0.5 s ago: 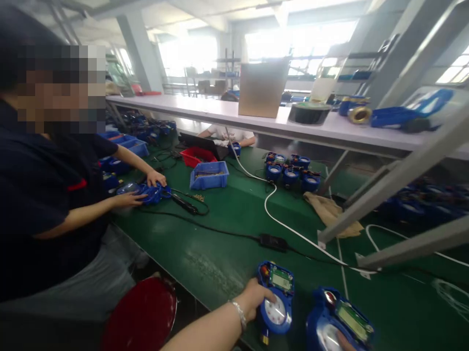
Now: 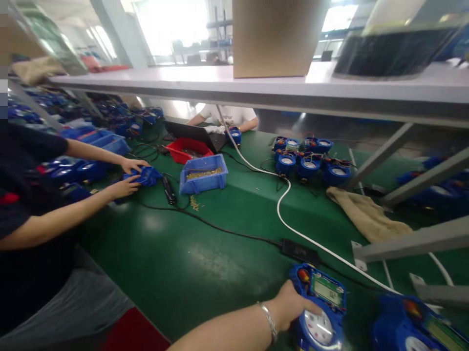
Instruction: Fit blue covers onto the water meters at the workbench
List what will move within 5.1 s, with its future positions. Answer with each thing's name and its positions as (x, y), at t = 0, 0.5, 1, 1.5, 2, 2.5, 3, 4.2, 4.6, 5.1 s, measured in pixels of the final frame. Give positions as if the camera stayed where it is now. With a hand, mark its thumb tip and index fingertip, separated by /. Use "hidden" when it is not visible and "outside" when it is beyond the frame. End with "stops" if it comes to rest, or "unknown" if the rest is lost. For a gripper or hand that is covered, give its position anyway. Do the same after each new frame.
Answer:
blue water meter: (320, 312) (313, 314) (241, 286) (170, 263) (172, 257) (169, 256) (167, 254) stops
left hand: (320, 304)/(306, 288) (313, 317)/(306, 294) (240, 286)/(246, 280) (169, 261)/(181, 252) (164, 276)/(165, 268) (161, 258)/(163, 249) (158, 247)/(161, 241) (156, 246)/(160, 241) (156, 246)/(161, 240) (153, 249)/(159, 242)

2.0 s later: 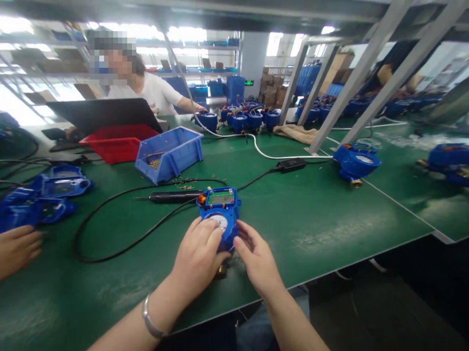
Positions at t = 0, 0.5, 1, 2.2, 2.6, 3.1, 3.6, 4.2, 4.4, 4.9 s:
blue water meter: (219, 219) (217, 219) (214, 219) stops
left hand: (224, 247)/(223, 233) (212, 224)/(203, 220) (202, 211)/(194, 213) (200, 211)/(193, 212) (198, 212)/(194, 211) (198, 215)/(194, 214) stops
right hand: (234, 237)/(236, 222) (230, 239)/(230, 222) (218, 233)/(221, 220) (220, 222)/(216, 221) (213, 233)/(214, 221) (217, 236)/(215, 224) (219, 238)/(218, 229) (214, 237)/(216, 223) (216, 237)/(218, 230) (209, 237)/(217, 228)

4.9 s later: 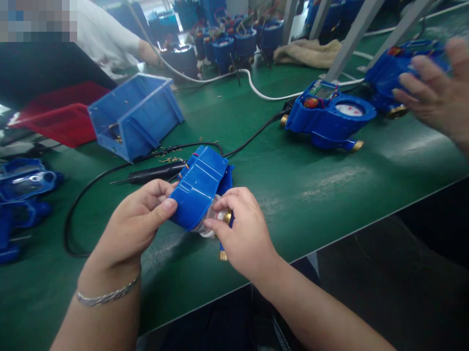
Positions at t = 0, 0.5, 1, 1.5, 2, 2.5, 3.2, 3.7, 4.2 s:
blue water meter: (202, 194) (202, 194) (204, 198) (202, 198) (201, 197) (205, 194) (208, 198) (203, 190) (202, 184)
left hand: (180, 199)/(177, 197) (178, 199)/(176, 197) (180, 198)/(177, 197) (179, 198)/(176, 197) (175, 196)/(182, 194) (190, 196)/(195, 186) (196, 205)/(186, 185) (209, 212)/(216, 203) (211, 202)/(214, 192)
right hand: (205, 219)/(213, 207) (207, 220)/(216, 213) (219, 199)/(219, 207) (229, 198)/(223, 197) (210, 228)/(205, 202) (220, 199)/(209, 200) (213, 193)/(221, 203) (209, 191)/(215, 201) (210, 191)/(214, 201)

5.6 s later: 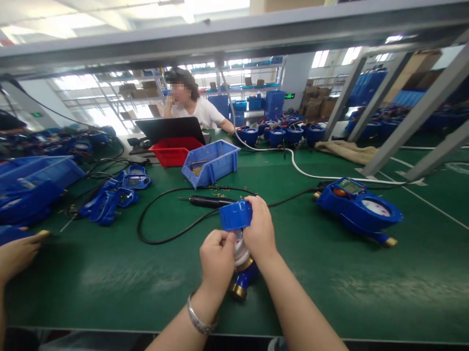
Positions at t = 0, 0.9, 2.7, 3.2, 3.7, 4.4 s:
blue water meter: (240, 238) (238, 239) (261, 245) (267, 249) (269, 239) (249, 261)
blue water meter: (359, 209) (359, 209) (356, 211) hidden hidden (149, 202)
left hand: (230, 232)/(232, 243) (208, 221)/(205, 231) (250, 224)/(242, 214) (255, 247)/(248, 221) (261, 267)/(245, 234) (239, 267)/(227, 237)
right hand: (249, 218)/(245, 200) (250, 224)/(243, 203) (363, 208)/(360, 206) unknown

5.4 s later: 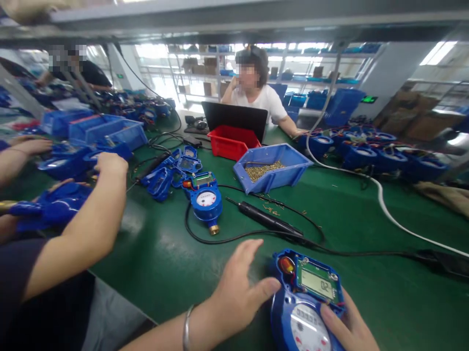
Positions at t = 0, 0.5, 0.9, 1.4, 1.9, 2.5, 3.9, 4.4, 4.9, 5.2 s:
blue water meter: (308, 306) (315, 304) (324, 301) stops
blue cover with clear window: hidden (163, 176) (196, 188) outside outside outside outside outside outside outside
left hand: (267, 274)/(258, 240) (172, 179)/(166, 180) (197, 200)/(192, 197) outside outside/(369, 342) outside outside outside (294, 315)/(307, 295) (323, 323)/(308, 277)

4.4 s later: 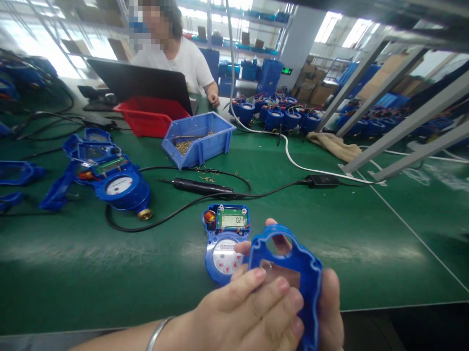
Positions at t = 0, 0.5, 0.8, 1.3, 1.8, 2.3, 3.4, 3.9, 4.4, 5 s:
blue water meter: (226, 245) (226, 245) (226, 245) (225, 238) (223, 241) (221, 240) (224, 241) (227, 244) (224, 246) (225, 227)
blue cover with clear window: (284, 283) (304, 240) (289, 221) (278, 200) (222, 212) (226, 219) (226, 217) (227, 220) (226, 219) (226, 256)
left hand: (274, 326)/(296, 322) (206, 245)/(209, 226) (236, 241)/(230, 216) (217, 238)/(209, 204) (222, 238)/(215, 208) (222, 244)/(213, 207) (223, 219)/(215, 208) (224, 221)/(216, 209) (224, 221)/(219, 209) (212, 238)/(213, 204)
right hand: (323, 261)/(261, 251) (331, 258)/(287, 213) (309, 223)/(278, 203) (294, 200)/(266, 194) (222, 229)/(223, 193) (229, 235)/(221, 201) (228, 233)/(227, 200) (238, 198)/(230, 210) (239, 199)/(231, 209) (251, 243)/(240, 205)

